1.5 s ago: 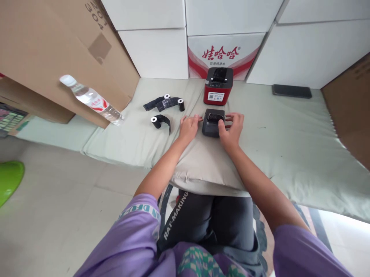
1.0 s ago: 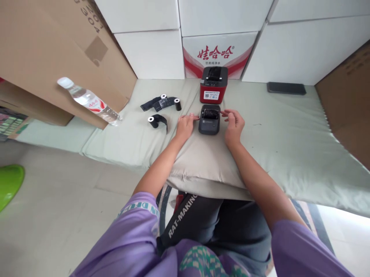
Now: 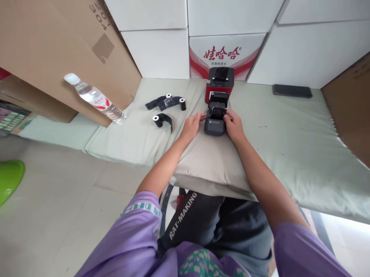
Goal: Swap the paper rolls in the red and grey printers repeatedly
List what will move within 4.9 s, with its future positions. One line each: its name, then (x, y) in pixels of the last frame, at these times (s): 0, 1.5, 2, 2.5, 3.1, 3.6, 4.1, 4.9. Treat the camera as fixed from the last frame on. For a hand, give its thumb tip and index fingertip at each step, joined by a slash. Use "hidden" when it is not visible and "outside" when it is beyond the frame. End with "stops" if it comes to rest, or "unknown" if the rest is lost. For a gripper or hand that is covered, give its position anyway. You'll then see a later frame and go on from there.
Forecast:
black paper roll with dark core: (216, 113) (222, 75) (175, 95) (171, 107) (172, 112) stops
black paper roll with white core: (158, 121) (158, 121) (158, 121) (158, 121) (158, 121) (158, 122) (212, 57) (216, 113)
right hand: (223, 113)/(219, 110) (212, 82)/(218, 79) (167, 94)/(171, 90) (170, 110)/(168, 102) (175, 117)/(169, 104) (161, 121)/(154, 121) (215, 71)/(205, 65) (219, 117)/(216, 114)

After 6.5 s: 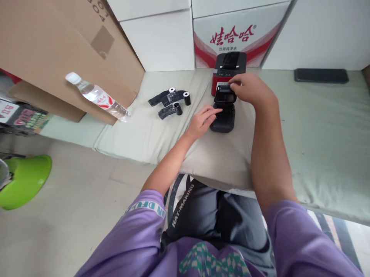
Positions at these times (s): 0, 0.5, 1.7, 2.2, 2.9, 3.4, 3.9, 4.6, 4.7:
small grey printer: (223, 118) (222, 118) hidden (262, 83) (263, 88) stops
red printer with black lid: (229, 72) (229, 72) (229, 72) (229, 72) (230, 74) (225, 107) (224, 107) (224, 110) (224, 110)
left hand: (214, 116)/(222, 111) (211, 110)/(217, 108) (201, 100)/(210, 101) (202, 101)/(210, 103) (223, 76)/(217, 66) (218, 109)/(210, 97) (201, 110)/(209, 108) (199, 111)/(208, 109) (198, 111)/(207, 108)
right hand: (229, 89)/(225, 90) (232, 108)/(227, 105) unknown

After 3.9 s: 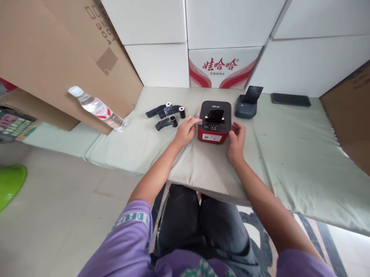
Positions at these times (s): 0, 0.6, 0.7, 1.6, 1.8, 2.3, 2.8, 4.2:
black paper roll with white core: hidden (215, 116) (215, 116) (212, 115) (179, 101) (133, 127) (135, 133) (135, 135)
black paper roll with white core: (169, 106) (169, 106) (169, 106) (169, 106) (169, 106) (169, 106) (169, 106) (204, 102)
left hand: (195, 124)/(202, 123) (192, 125)/(201, 123) (191, 125)/(200, 123) (212, 111)/(212, 111) (188, 103)/(185, 97) (134, 123)/(131, 127) (139, 130)/(131, 132) (199, 92)/(195, 100)
right hand: (230, 132)/(233, 124) (230, 129)/(229, 124) (232, 128)/(230, 124) (233, 125)/(229, 125) stops

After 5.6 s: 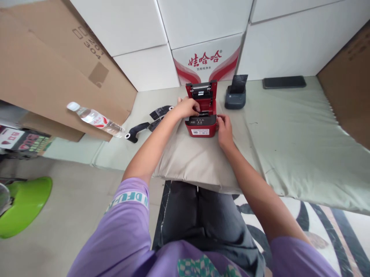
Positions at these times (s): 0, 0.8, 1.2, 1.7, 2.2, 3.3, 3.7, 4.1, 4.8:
red printer with black lid: (202, 120) (203, 120) (203, 120) (202, 118) (202, 117) (203, 117) (203, 118) (206, 88) (202, 89)
left hand: (198, 115)/(197, 113) (201, 102)/(200, 110) (199, 112)/(200, 115) (201, 124)/(208, 123) (186, 120)/(187, 107) (187, 114)/(194, 115) (188, 117)/(192, 111) (194, 90)/(199, 84) (199, 110)/(193, 102)
right hand: (218, 116)/(217, 116) (219, 115)/(218, 117) (219, 114)/(218, 117) (221, 93)/(222, 89) (217, 100)/(215, 105) (214, 108)/(214, 101) (212, 110)/(214, 105) (202, 103)/(212, 87) (222, 94)/(240, 82)

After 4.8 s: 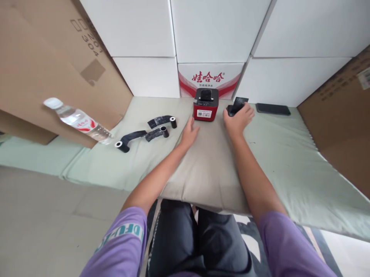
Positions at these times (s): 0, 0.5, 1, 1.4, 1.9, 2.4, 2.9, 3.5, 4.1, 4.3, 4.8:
small grey printer: (235, 111) (227, 123) (212, 139) (212, 140) (213, 142) stops
left hand: (199, 124)/(193, 115) (201, 129)/(203, 124) (200, 135)/(204, 134) (200, 139)/(202, 140) (198, 138)/(203, 138) (196, 139)/(203, 140) (200, 141)/(203, 143) (197, 140)/(201, 143) (198, 141)/(203, 142) (197, 138)/(203, 140) (203, 141)/(212, 141)
right hand: (223, 112)/(239, 104) (217, 131)/(244, 112) (203, 148)/(226, 127) (203, 149)/(225, 127) (217, 138)/(225, 129) (225, 133)/(225, 131) (226, 133)/(226, 133) (228, 131)/(224, 133) (234, 130)/(225, 135) (230, 129)/(222, 124) unknown

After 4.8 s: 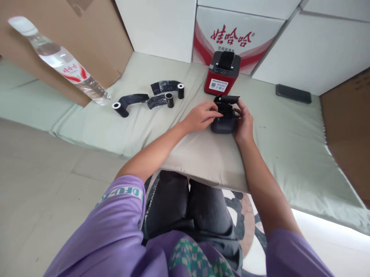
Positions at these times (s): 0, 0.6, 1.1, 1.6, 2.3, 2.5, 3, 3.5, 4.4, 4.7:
small grey printer: (224, 120) (223, 118) (220, 119) (218, 118) (216, 118) (215, 118) (217, 119) (217, 117) (215, 115) (215, 115)
black paper roll with white core: (226, 112) (223, 110) (223, 108) (225, 107) (226, 107) (226, 107) (226, 109) (226, 107) (214, 102) (211, 101)
left hand: (212, 117)/(221, 118) (212, 120)/(218, 122) (209, 118)/(214, 119) (209, 116)/(216, 115) (206, 116)/(219, 105) (206, 115)/(219, 105) (206, 115)/(218, 106) (207, 114)/(218, 105) (208, 93)/(215, 96) (212, 105)/(214, 99)

